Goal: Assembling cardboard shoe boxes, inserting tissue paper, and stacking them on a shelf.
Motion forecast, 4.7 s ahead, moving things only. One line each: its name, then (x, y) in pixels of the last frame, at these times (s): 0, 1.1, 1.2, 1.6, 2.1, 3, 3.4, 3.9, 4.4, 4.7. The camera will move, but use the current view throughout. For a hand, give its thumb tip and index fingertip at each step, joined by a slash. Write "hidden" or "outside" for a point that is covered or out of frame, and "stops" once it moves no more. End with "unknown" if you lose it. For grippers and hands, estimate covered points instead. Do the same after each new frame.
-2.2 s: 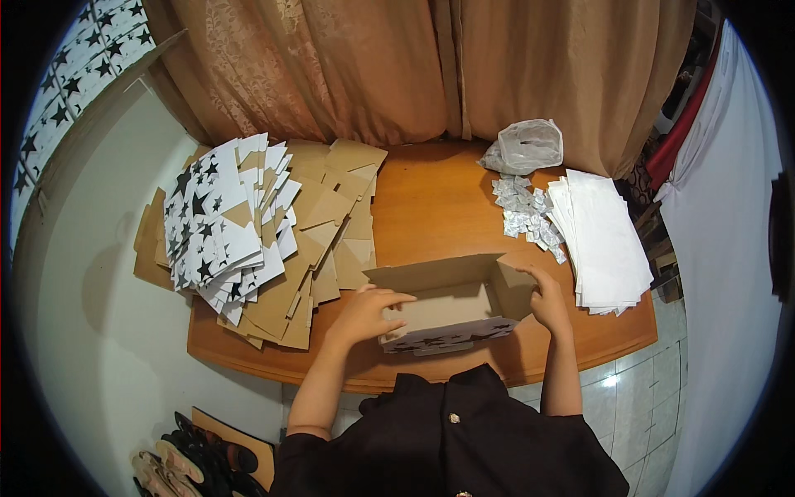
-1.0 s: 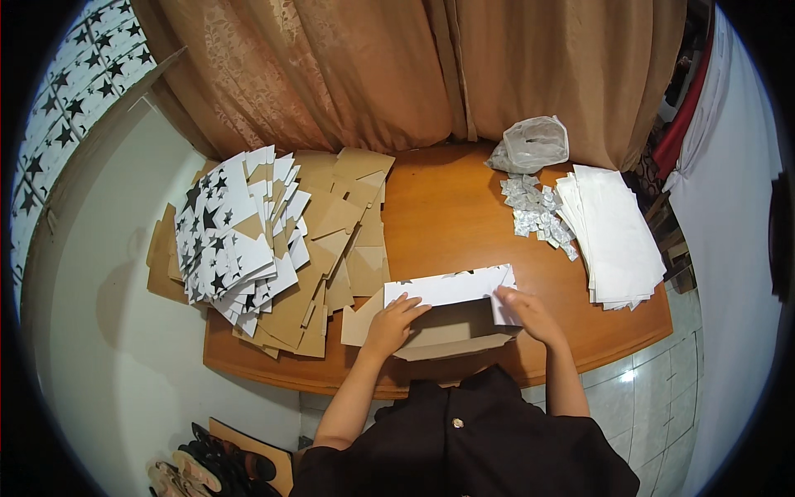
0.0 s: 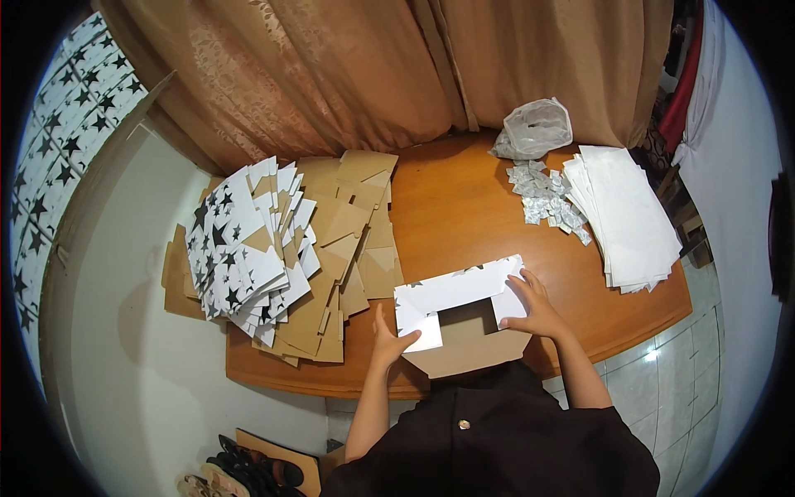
star-patterned shoe box: (462, 317) (458, 308) (456, 307) (452, 301) (505, 274) (488, 283) (497, 273) (490, 278) (485, 274) (476, 268)
left hand: (418, 334)/(377, 305) (441, 349)/(435, 323) (423, 338)/(405, 315) (382, 333)/(377, 324) (499, 333)/(481, 305) (512, 357)/(529, 349) (487, 327)/(487, 315) (500, 335)/(485, 330) (418, 292)/(409, 269) (411, 298)/(409, 268)
right hand: (505, 323)/(512, 281) (503, 327)/(503, 307) (508, 317)/(508, 298) (506, 311)/(509, 289) (544, 292)/(536, 264) (547, 318)/(557, 286) (558, 254)/(575, 233) (557, 278)/(579, 256) (544, 303)/(554, 274) (534, 295)/(531, 277)

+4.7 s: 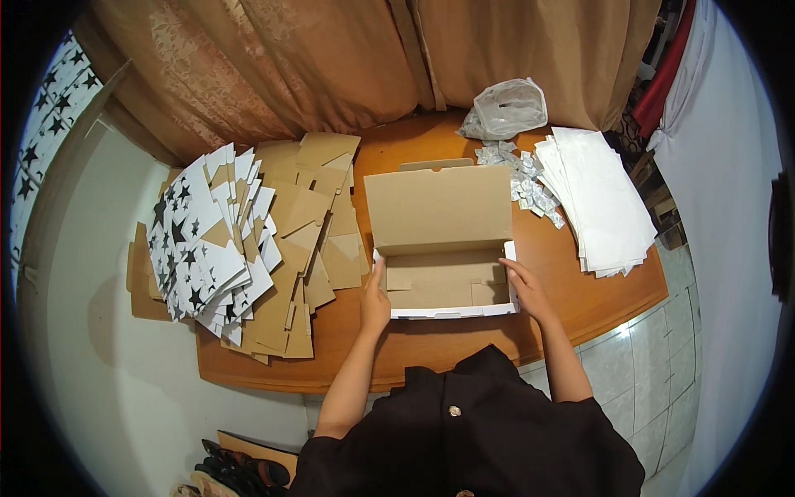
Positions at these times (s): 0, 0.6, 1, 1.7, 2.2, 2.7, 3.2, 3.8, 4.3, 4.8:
star-patterned shoe box: (443, 258) (454, 251) (456, 246) (487, 244) (459, 246) (459, 246) (449, 245) stops
white tissue paper sheet: (602, 199) (602, 199) (605, 194) (614, 195) (525, 267) (442, 229) (447, 225) (452, 266) stops
left hand: (377, 287)/(372, 257) (427, 316)/(423, 307) (425, 319)/(419, 323) (445, 281)/(444, 272) (483, 261)/(474, 253) (417, 272)/(413, 261) (411, 265)/(357, 240) (450, 284)/(461, 269) (454, 289)/(459, 274) (446, 319)/(446, 312)
right hand: (506, 281)/(501, 262) (510, 300)/(508, 293) (583, 266)/(590, 257) (605, 240)/(609, 247) (482, 332)/(480, 318) (469, 288)/(466, 260) (505, 221)/(494, 221) (497, 267)/(505, 235) (524, 247)/(528, 232) (539, 223)/(540, 214)

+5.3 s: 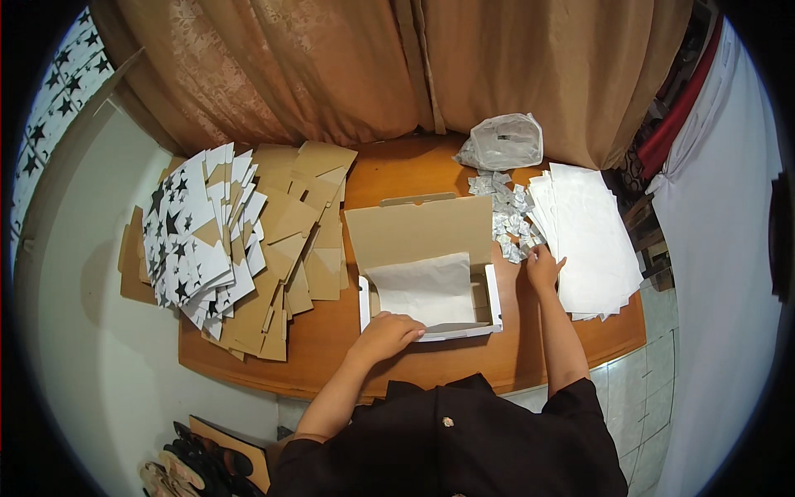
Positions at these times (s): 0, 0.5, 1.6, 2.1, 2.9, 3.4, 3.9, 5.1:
left hand: (420, 334)/(420, 332) (424, 328)/(420, 324) (411, 285)/(410, 272) (392, 292)/(395, 289) (398, 314)/(402, 315) (415, 318)/(412, 306) (420, 298)/(414, 285) (419, 334)/(437, 301)
right hand: (529, 254)/(532, 257) (537, 245)/(545, 252) (443, 310)/(445, 304) (483, 283)/(482, 284) (475, 291)/(472, 293) (469, 309)/(473, 309) (469, 311)/(470, 304) (468, 302)/(461, 291)

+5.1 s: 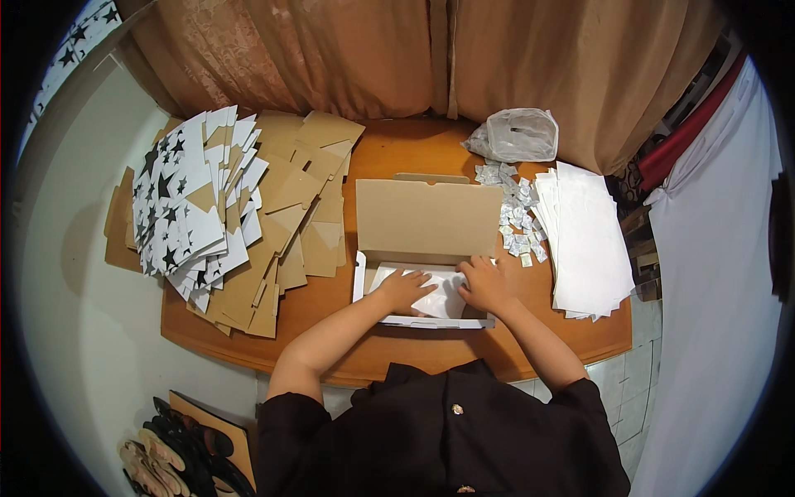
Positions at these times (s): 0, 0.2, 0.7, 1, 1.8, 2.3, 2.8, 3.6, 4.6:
star-patterned shoe box: (426, 261) (426, 261) (425, 263) (436, 266) (426, 280) (425, 280) (444, 273) (444, 269) (412, 265)
left hand: (415, 317)/(437, 286) (418, 314)/(431, 281) (372, 277)/(344, 254) (379, 269)/(353, 249) (415, 322)/(415, 320) (403, 315)/(400, 300) (428, 311)/(425, 299) (433, 305)/(431, 293) (430, 317)/(395, 293)
right hand: (469, 289)/(463, 277) (465, 283)/(462, 266) (476, 241)/(497, 218) (523, 238)/(510, 229) (459, 315)/(459, 292) (455, 319)/(446, 303) (454, 320)/(449, 310) (458, 305)/(459, 299) (464, 280)/(472, 265)

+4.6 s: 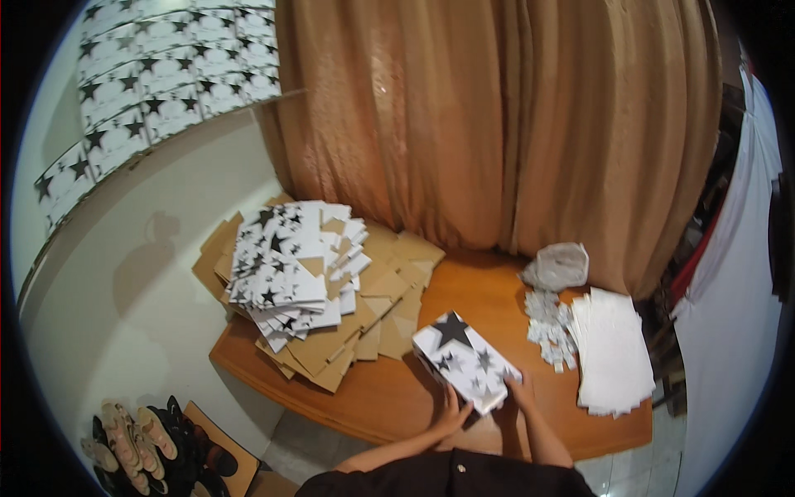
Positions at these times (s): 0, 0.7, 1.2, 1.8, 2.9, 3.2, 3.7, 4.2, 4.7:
star-patterned shoe box: (466, 362) (348, 288) hidden hidden hidden (49, 141) (56, 145) stops
left hand: (473, 404)/(446, 384) (381, 392)/(310, 336) unknown
right hand: (505, 381)/(513, 371) (427, 361)/(439, 328) (105, 293)/(97, 232) unknown

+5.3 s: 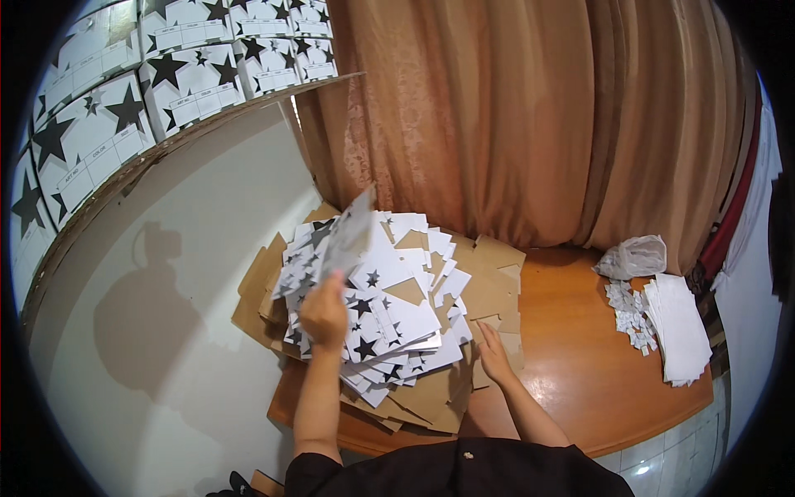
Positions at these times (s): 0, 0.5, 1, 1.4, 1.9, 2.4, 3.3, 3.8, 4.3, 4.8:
star-patterned shoe box: (333, 248) (347, 219) (601, 351) (609, 337) (616, 332) (593, 365) (618, 388) (603, 376) (596, 385) (573, 393)
left hand: (335, 285)/(336, 278) (216, 318)/(222, 300) (472, 351)/(481, 340) (492, 342)/(503, 333) (535, 331)/(531, 352) (495, 363)/(506, 356) (530, 363)/(537, 371) (520, 361)/(532, 366) (503, 350)/(506, 345) (498, 365)/(497, 368)
right hand: (480, 347)/(479, 324) (572, 333)/(577, 311) (660, 327)/(652, 312) (655, 330)/(650, 318) (645, 320)/(629, 309) (631, 354)/(620, 347) (644, 389)/(635, 385) (645, 362)/(625, 363) (625, 370)/(620, 371) (608, 386)/(604, 382)

